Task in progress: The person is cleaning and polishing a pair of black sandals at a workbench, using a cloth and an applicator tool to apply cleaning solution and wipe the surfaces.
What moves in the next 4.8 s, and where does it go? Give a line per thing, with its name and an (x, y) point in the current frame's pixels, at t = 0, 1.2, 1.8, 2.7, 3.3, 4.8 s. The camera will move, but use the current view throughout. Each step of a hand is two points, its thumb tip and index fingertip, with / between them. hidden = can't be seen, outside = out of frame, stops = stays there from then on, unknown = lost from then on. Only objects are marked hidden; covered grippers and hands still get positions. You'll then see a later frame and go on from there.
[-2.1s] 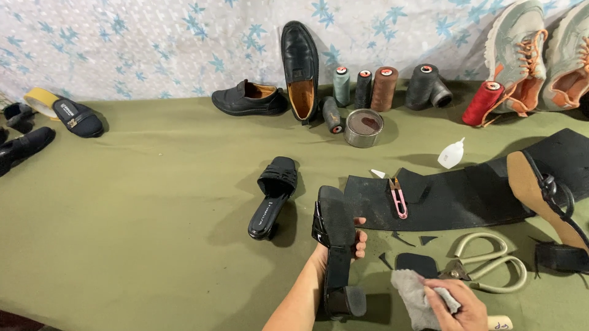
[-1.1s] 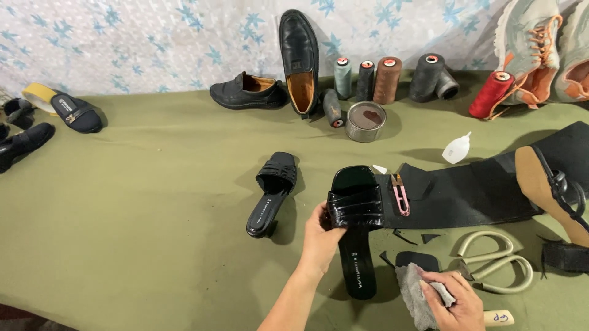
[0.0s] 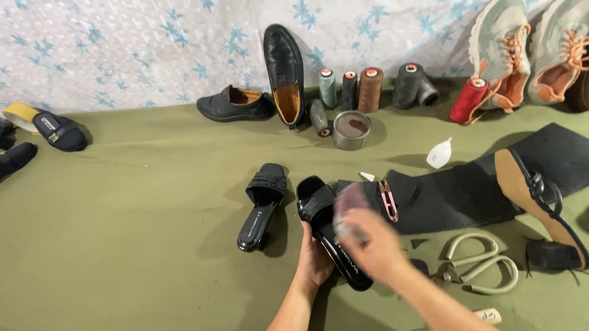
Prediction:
black heeled slide sandal: (329, 232) (334, 227) (335, 234) (337, 235) (336, 246) (221, 215)
grey and mauve cloth: (350, 210) (337, 256) (330, 227) (325, 234) (361, 272) (396, 300)
left hand: (304, 221)/(336, 216) (304, 218)/(352, 232) (310, 215)/(340, 210) (312, 219)/(343, 221) (335, 233)/(341, 228) (278, 230)/(263, 200)
right hand: (343, 236)/(342, 223) (342, 272)/(341, 252) (339, 217)/(332, 213) (320, 246)/(324, 235) (357, 280)/(363, 275) (399, 310)/(396, 305)

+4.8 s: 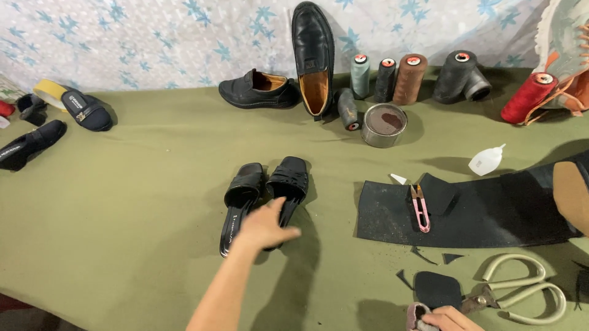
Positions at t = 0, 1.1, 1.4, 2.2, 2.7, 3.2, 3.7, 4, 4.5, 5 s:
black heeled slide sandal: (285, 195) (330, 211) (337, 220) (337, 220) (341, 221) (346, 233) (358, 246) (352, 237) (350, 214) (346, 212)
grey and mauve cloth: (420, 317) (396, 330) (402, 328) (408, 326) outside (454, 250) (335, 210) (345, 245) (343, 230) (342, 234)
left hand: (298, 233)/(283, 198) (345, 241)/(326, 213) (306, 216)/(311, 213) (333, 221)/(333, 214) (342, 231)/(318, 214) (351, 245)/(334, 225) (374, 255)/(360, 234) (357, 252)/(336, 230) (342, 229)/(345, 212) (339, 219)/(342, 204)
right hand: (423, 328)/(420, 321) outside/(407, 318) outside/(418, 318) (435, 313)/(438, 290) outside/(406, 330) (459, 247)/(455, 230) (348, 226)/(341, 213) (364, 247)/(358, 245) (346, 255)/(344, 230) (345, 246)/(347, 235)

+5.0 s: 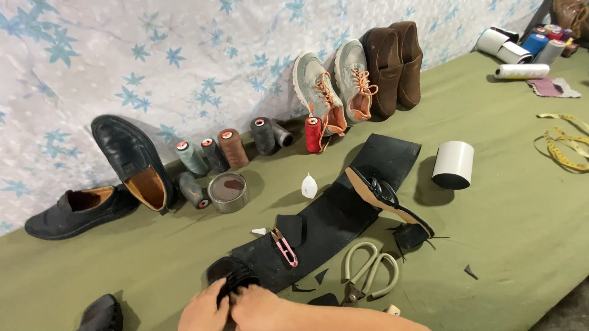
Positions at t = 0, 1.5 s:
left hand: (225, 296)/(224, 278) (225, 283)/(218, 274)

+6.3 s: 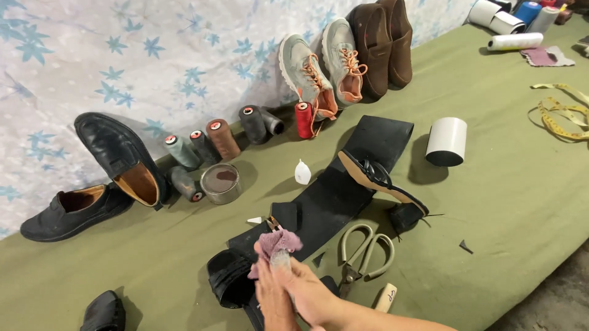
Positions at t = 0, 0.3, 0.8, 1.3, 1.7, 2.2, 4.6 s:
grey and mauve cloth: (275, 248) (266, 292) (250, 257) (236, 297) (238, 297) (240, 296) (252, 312)
left hand: (283, 284)/(267, 264) (249, 307)/(224, 264) (234, 296)/(214, 281) (225, 296)/(214, 280) (229, 283)/(223, 274) (218, 287)/(225, 281) (221, 290)/(226, 283)
right hand: (277, 269)/(263, 262) (268, 295)/(273, 302) (250, 284)/(245, 281) (242, 326)/(243, 295) outside/(235, 305) (244, 323)/(260, 306) outside/(243, 310)

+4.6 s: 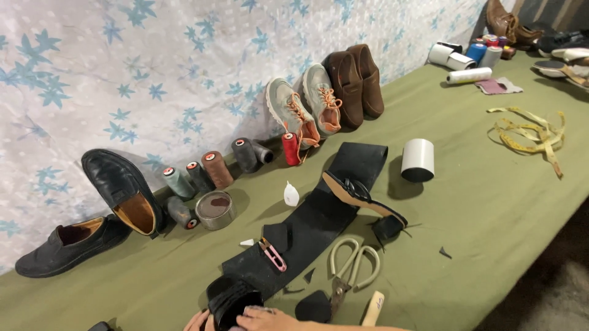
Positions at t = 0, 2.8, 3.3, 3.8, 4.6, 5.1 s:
black heeled slide sandal: (235, 303) (248, 310) (272, 300) (287, 305) (271, 310) (265, 308)
grey and mauve cloth: (241, 326) hidden hidden outside (257, 287) (251, 253)
left hand: (212, 315)/(217, 309) (233, 324)/(230, 327) (270, 311)/(234, 318) (288, 319)/(288, 305) (281, 313)/(269, 289) (284, 319)/(270, 305)

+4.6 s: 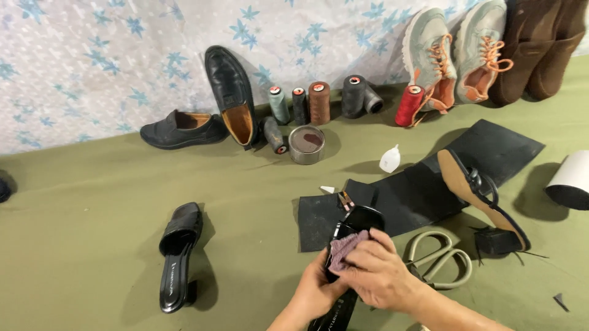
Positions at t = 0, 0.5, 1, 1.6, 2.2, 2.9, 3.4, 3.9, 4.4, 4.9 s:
black heeled slide sandal: (348, 271) (333, 259) (337, 263) (343, 268) (340, 273) (331, 267) (328, 267) (318, 258) stops
grey and mauve cloth: (347, 249) (350, 214) (336, 237) (356, 220) (354, 234) (334, 227) (335, 230) (326, 237) (331, 229) (319, 228)
left hand: (358, 280)/(352, 251) (348, 277)/(338, 258) unknown
right hand: (344, 284)/(333, 273) (349, 258)/(340, 230) (340, 271)/(329, 247) (348, 219)/(347, 205) (371, 244)/(330, 217) (330, 221)/(325, 210) (333, 228)/(325, 209) (341, 258)/(327, 222) (347, 252)/(327, 221) (330, 254)/(314, 222)

